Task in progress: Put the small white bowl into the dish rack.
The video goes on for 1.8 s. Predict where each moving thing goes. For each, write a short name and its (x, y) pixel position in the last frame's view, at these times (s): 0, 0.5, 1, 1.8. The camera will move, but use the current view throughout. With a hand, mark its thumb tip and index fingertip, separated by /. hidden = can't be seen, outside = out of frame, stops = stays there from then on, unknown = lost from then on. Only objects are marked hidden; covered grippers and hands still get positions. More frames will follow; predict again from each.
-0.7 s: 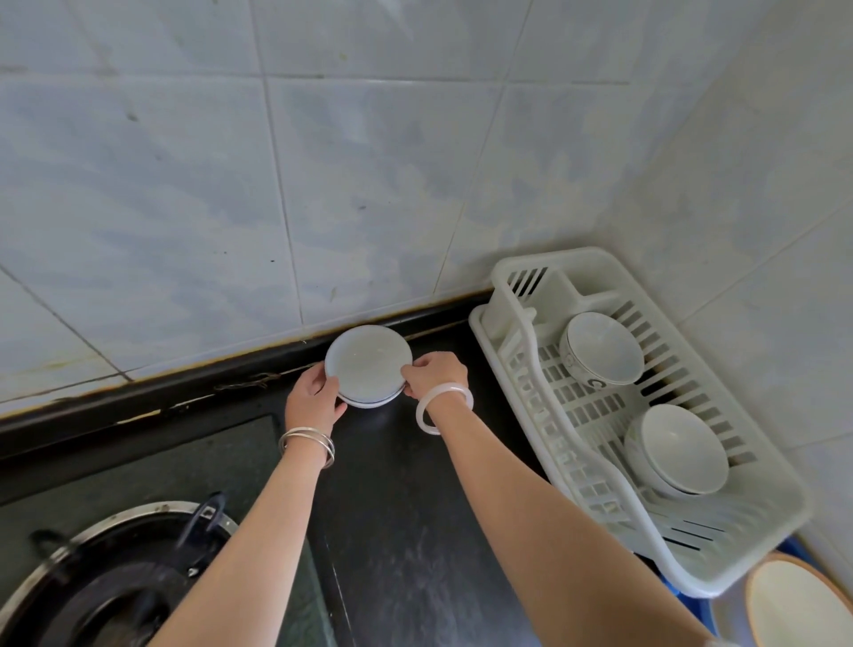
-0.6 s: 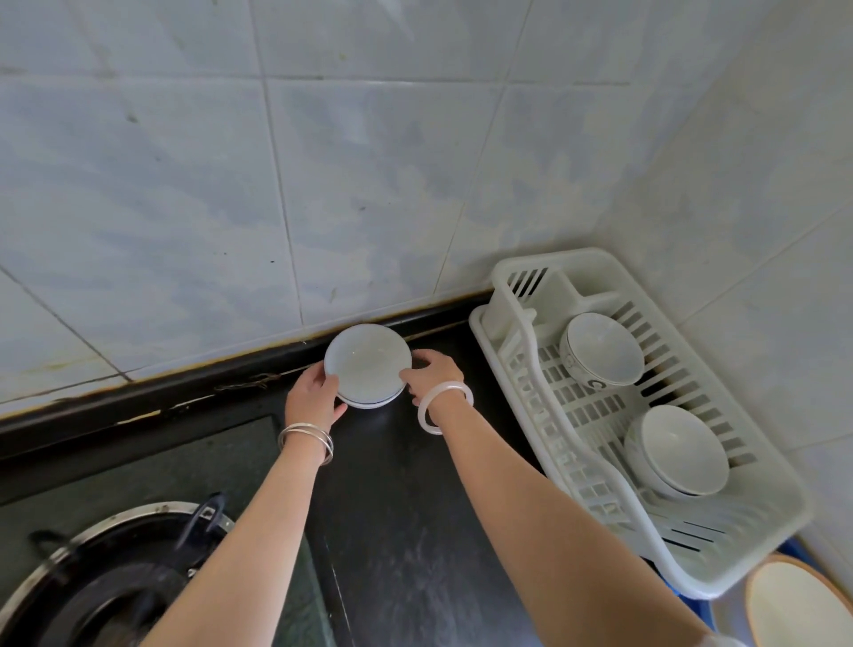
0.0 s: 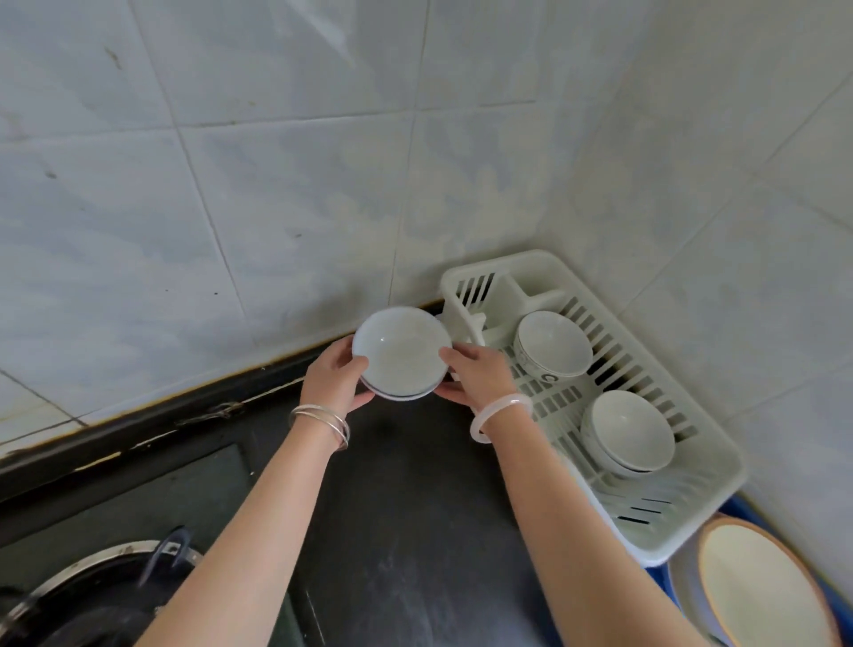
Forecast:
stack of small white bowls: (401, 352) (565, 371) (555, 400) (556, 407)
left hand: (364, 358)/(360, 335) (533, 365)/(529, 340) (522, 384)/(532, 373) (535, 366)/(537, 381)
right hand: (440, 352)/(442, 341) (601, 389)/(599, 381) (573, 430)/(575, 426) (598, 433)/(584, 427)

